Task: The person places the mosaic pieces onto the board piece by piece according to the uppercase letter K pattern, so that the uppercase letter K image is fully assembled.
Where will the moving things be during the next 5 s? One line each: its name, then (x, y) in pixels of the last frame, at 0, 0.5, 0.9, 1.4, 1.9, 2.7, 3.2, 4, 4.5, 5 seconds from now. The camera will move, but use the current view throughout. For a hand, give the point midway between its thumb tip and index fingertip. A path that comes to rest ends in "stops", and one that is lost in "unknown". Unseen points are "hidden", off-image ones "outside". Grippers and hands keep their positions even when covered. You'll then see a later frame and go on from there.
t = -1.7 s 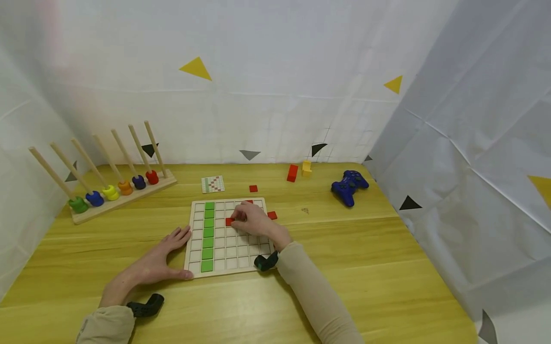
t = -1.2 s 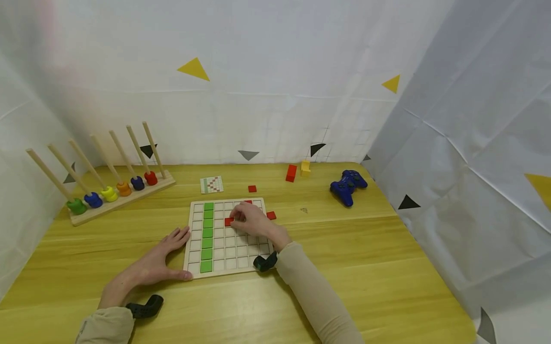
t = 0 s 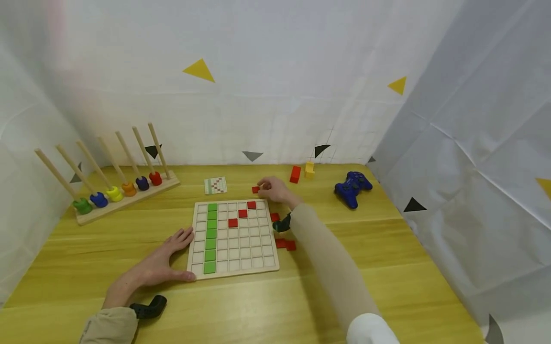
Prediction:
red square mosaic tile: (256, 189) (256, 189) (257, 191) (259, 191) (248, 199) (225, 229) (225, 234) stops
right hand: (263, 190) (262, 190) (264, 192) (266, 191) (256, 200) (232, 229) (232, 236) (230, 235) (230, 232) (268, 207)

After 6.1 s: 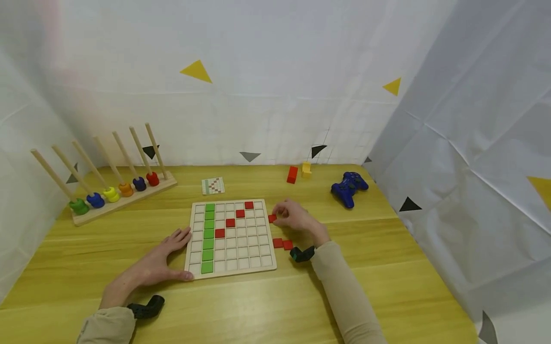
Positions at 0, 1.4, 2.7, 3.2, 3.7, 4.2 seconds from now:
red square mosaic tile: (272, 218) (245, 224) (231, 242) stops
right hand: (278, 219) (252, 226) (238, 244) (238, 244) (237, 243) (248, 232)

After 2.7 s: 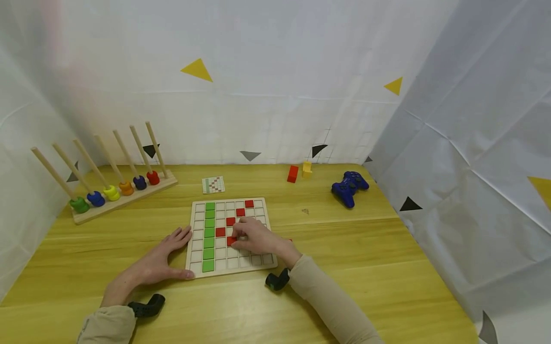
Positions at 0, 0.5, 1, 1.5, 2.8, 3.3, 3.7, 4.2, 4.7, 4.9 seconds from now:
red square mosaic tile: (288, 245) (288, 245) (288, 245) (288, 245) (287, 239) (288, 237) (287, 237) (270, 233) (246, 238) (246, 242)
right hand: (239, 244) (238, 243) (238, 242) (249, 231) (287, 241) (294, 239) (294, 238) (277, 236) (254, 240) (253, 245)

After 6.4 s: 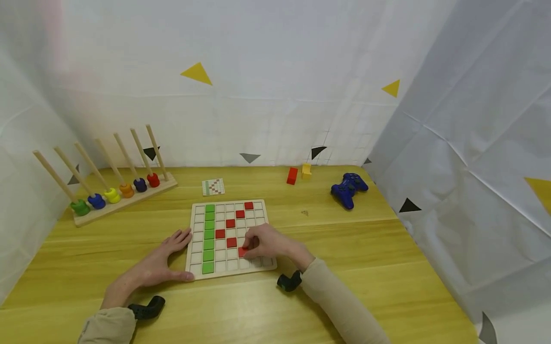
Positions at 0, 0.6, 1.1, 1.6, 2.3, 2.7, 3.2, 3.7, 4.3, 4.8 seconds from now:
red square mosaic tile: (277, 240) (277, 240) (277, 241) (278, 238) (263, 236) (259, 246) (256, 258) stops
right hand: (250, 255) (280, 230) (282, 243) (284, 240) (270, 238) (265, 249) (262, 260) (262, 262) stops

